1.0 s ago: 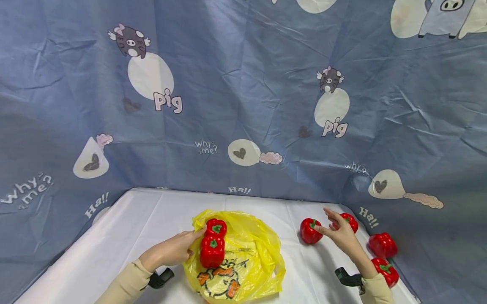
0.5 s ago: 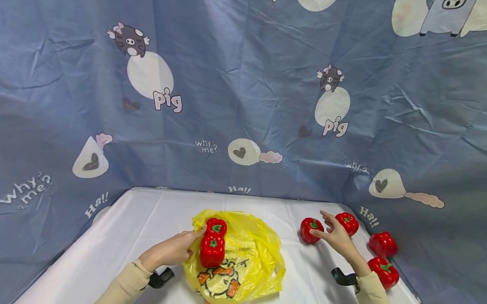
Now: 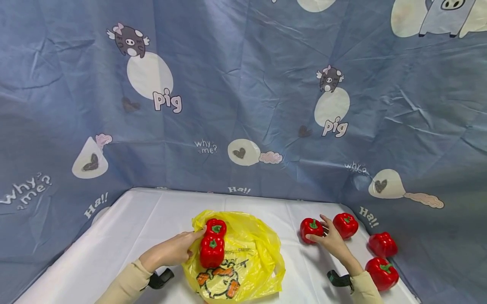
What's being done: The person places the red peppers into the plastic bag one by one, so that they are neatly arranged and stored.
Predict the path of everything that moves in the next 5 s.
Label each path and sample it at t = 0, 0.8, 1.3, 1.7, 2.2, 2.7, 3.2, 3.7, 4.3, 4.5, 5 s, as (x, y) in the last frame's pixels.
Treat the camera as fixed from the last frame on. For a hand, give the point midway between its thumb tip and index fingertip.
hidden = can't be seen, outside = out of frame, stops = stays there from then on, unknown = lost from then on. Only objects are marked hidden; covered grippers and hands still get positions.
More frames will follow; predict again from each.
red bell pepper: (310, 231) (310, 230) (311, 230) (311, 230) (311, 229) (311, 230) (308, 229) (300, 225) (285, 228) (277, 233) (259, 245)
right hand: (309, 225) (306, 227) (307, 228) (307, 229) (307, 229) (306, 229) (303, 227) (295, 223) (278, 226) (269, 230) (252, 242)

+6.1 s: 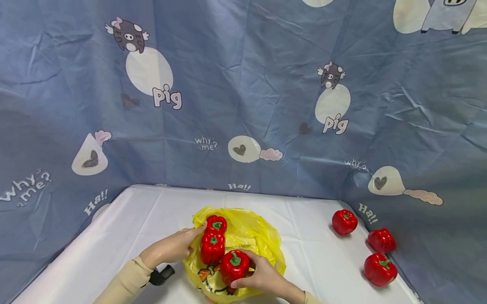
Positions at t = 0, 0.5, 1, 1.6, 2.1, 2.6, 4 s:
right hand: (228, 265) (223, 269) (225, 272) (238, 264) (251, 256) (278, 252) (351, 239)

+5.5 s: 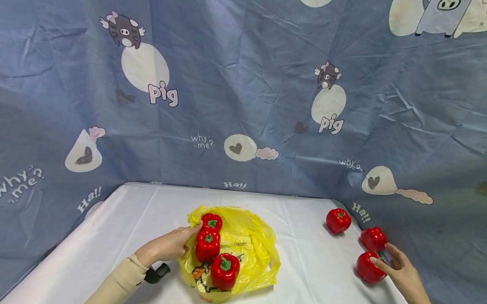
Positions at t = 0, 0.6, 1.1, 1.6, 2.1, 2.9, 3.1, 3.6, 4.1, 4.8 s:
red bell pepper: (371, 267) (371, 267) (371, 267) (372, 267) (371, 266) (370, 265) (370, 265) (369, 265) (368, 264) (361, 260)

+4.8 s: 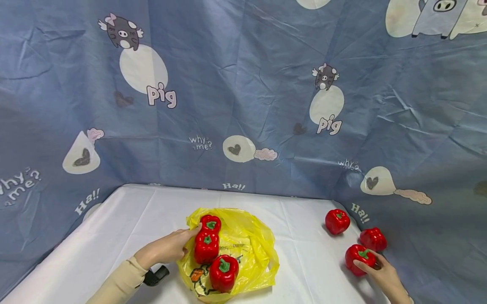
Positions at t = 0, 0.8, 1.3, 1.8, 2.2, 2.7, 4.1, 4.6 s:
red bell pepper: (360, 260) (342, 247) (330, 241) (313, 234) (296, 231) (272, 231) (240, 242) (237, 245)
right hand: (359, 257) (339, 242) (327, 237) (309, 230) (290, 227) (266, 227) (233, 238) (230, 242)

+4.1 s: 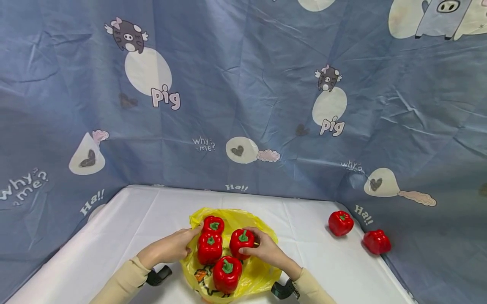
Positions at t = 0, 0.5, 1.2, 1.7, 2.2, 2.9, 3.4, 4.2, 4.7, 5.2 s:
right hand: (236, 239) (233, 243) (232, 243) (238, 241) (254, 233) (276, 226) (297, 223) (336, 217) (344, 219) (346, 221)

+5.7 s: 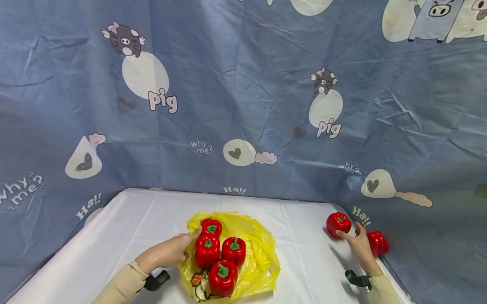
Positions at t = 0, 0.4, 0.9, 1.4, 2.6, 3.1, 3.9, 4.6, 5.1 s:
red bell pepper: (339, 225) (338, 225) (338, 224) (339, 225) (334, 219) (316, 213) (284, 217) (262, 221) (255, 227)
right hand: (343, 227) (340, 227) (336, 228) (338, 228) (333, 222) (312, 216) (280, 220) (259, 223) (252, 229)

